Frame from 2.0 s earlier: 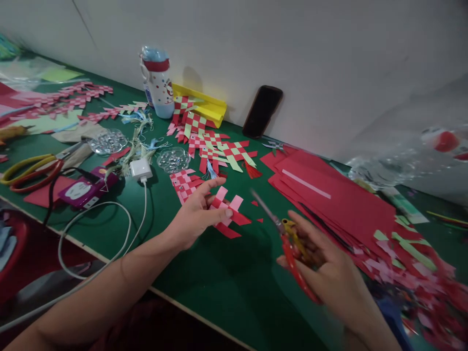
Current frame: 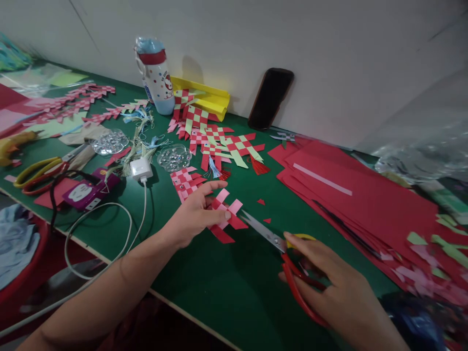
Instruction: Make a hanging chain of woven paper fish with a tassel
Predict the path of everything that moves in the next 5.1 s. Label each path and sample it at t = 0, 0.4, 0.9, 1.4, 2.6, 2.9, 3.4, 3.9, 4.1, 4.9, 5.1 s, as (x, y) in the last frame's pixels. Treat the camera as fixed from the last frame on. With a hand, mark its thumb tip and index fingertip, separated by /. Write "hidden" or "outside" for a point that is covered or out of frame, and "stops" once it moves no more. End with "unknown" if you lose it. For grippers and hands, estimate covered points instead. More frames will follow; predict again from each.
red and pink woven paper fish: (226, 213) (239, 263) (251, 246) (247, 222) (223, 196) (222, 197) (223, 196) (224, 196) (222, 195) stops
scissors with red and yellow handles: (288, 253) (292, 268) (300, 258) (304, 253) (275, 257) (275, 257) (275, 255) (276, 254) (273, 253) stops
left hand: (233, 213)/(227, 185) (250, 259)/(254, 221) (246, 221)/(257, 226) (250, 231)/(242, 211) (228, 201)/(222, 181) (228, 201)/(223, 181) (228, 201)/(222, 181) (228, 199)/(220, 181) stops
right hand: (287, 264)/(285, 234) (270, 262)/(281, 235) (270, 256)/(285, 229) (283, 256)/(292, 225) (264, 263)/(262, 234) (263, 263)/(262, 235) (263, 262)/(262, 234) (262, 259)/(264, 231) stops

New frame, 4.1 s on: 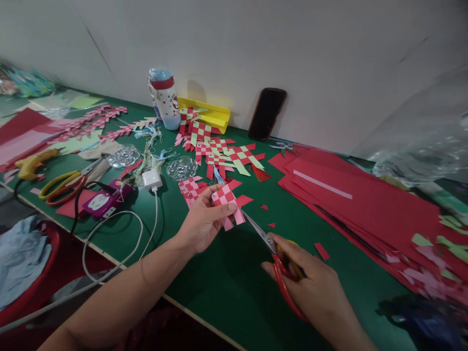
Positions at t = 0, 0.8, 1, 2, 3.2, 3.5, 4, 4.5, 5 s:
red and pink woven paper fish: (227, 201) (227, 200) (226, 200) (222, 199) (241, 223) (241, 223) (244, 225) (239, 219) (244, 222)
scissors with red and yellow handles: (279, 255) (277, 254) (277, 254) (287, 250) (298, 248) stops
left hand: (235, 204)/(225, 187) (236, 203)/(223, 186) (236, 204)/(223, 187) (231, 200)/(219, 187) (251, 231)/(241, 204) (251, 233)/(241, 204) (255, 234)/(244, 207) (250, 227)/(239, 202) (245, 219)/(239, 211)
right hand: (268, 261)/(267, 234) (266, 261)/(266, 234) (267, 260)/(267, 233) (275, 255)/(280, 228) (266, 245)/(260, 244) (255, 239)/(258, 250) (256, 241)/(252, 237) (269, 235)/(270, 247) (270, 234)/(269, 239)

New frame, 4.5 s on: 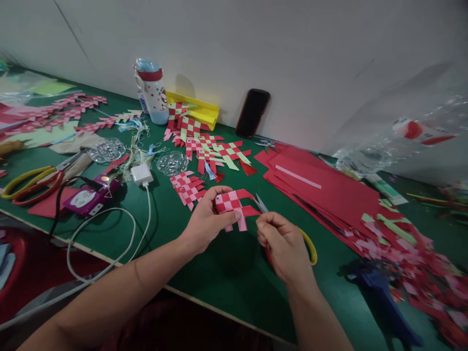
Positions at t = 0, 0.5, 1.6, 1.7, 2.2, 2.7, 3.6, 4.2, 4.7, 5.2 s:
red and pink woven paper fish: (233, 207) (237, 210) (216, 188) (216, 187) (225, 192) (225, 192) (243, 212) (258, 212) (237, 195) (222, 185)
scissors with red and yellow handles: (282, 227) (282, 227) (279, 234) (279, 235) (268, 244) (268, 244) (279, 229) (290, 229) (289, 232) (263, 242)
left hand: (243, 213)/(231, 193) (239, 206)/(232, 200) (228, 196)/(219, 184) (228, 196)/(219, 183) (236, 203)/(223, 186) (235, 202)/(224, 186) (253, 225)/(243, 200) (260, 234)/(260, 214) (251, 214)/(246, 214) (238, 198)/(233, 192)

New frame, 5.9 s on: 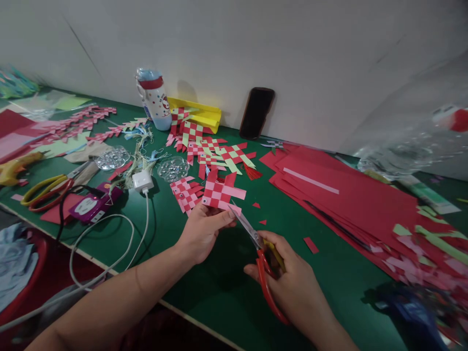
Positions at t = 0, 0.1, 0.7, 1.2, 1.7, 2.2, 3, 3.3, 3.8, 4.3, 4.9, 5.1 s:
red and pink woven paper fish: (220, 192) (220, 192) (220, 192) (219, 192) (219, 194) (252, 228) (214, 197) (232, 213) (233, 236) (221, 214) (216, 207) (215, 207)
scissors with red and yellow handles: (263, 254) (263, 255) (264, 253) (267, 251) (284, 246) (293, 251) (267, 249) (274, 235) (268, 239) (285, 242) (265, 247) (265, 248)
left hand: (237, 211)/(232, 205) (237, 210)/(232, 205) (237, 210)/(233, 204) (236, 210)/(232, 204) (232, 203)/(232, 206) (265, 249)/(263, 243) (232, 205)/(228, 204) (249, 226)/(246, 219) (244, 243)/(239, 200) (231, 215)/(221, 187) (225, 207)/(215, 183) (225, 207)/(214, 183)
right hand: (247, 262)/(254, 236) (247, 262)/(254, 235) (248, 262)/(254, 237) (253, 260)/(258, 237) (269, 252)/(278, 233) (268, 247)/(281, 233) (254, 254)/(264, 230) (253, 232)/(268, 215) (250, 247)/(257, 226) (264, 244)/(272, 222) (249, 253)/(253, 229) (247, 255)/(252, 229)

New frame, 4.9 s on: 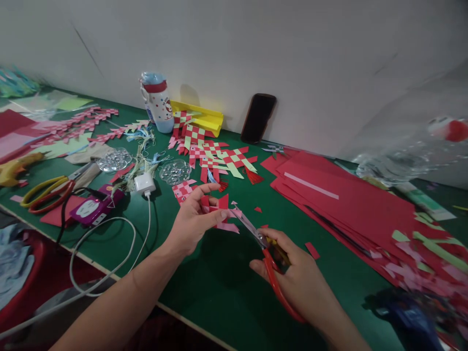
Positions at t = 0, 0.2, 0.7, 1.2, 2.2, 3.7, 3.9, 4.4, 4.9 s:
red and pink woven paper fish: (219, 212) (219, 212) (219, 212) (220, 212) (231, 222) (198, 260) stops
scissors with red and yellow handles: (268, 253) (267, 253) (267, 252) (267, 253) (286, 235) (287, 244) (287, 244) (291, 239) (289, 194)
left hand: (228, 212)/(218, 187) (229, 211)/(218, 187) (228, 211)/(218, 187) (228, 211)/(218, 187) (232, 223)/(229, 199) (178, 258)/(189, 242) (181, 259)/(192, 243) (180, 260)/(191, 247) (178, 256)/(189, 246)
right hand: (251, 258)/(255, 233) (250, 260)/(254, 234) (249, 259)/(254, 233) (250, 259)/(254, 234) (284, 244)/(287, 223) (227, 230)/(228, 212) (252, 263)/(245, 242) (290, 239)/(296, 221) (256, 206)/(256, 194)

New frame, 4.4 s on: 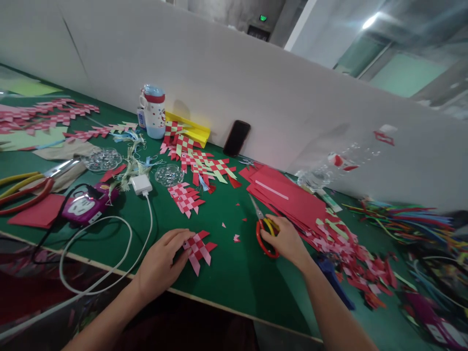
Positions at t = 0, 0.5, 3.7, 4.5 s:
red and pink woven paper fish: (197, 248) (197, 248) (197, 248) (208, 256)
scissors with red and yellow handles: (263, 226) (261, 195) stops
left hand: (187, 246)/(195, 235) (186, 242)/(193, 234) (289, 302)/(284, 258) (200, 249)/(207, 240)
right hand: (262, 227)/(265, 214) (240, 204)/(238, 195) unknown

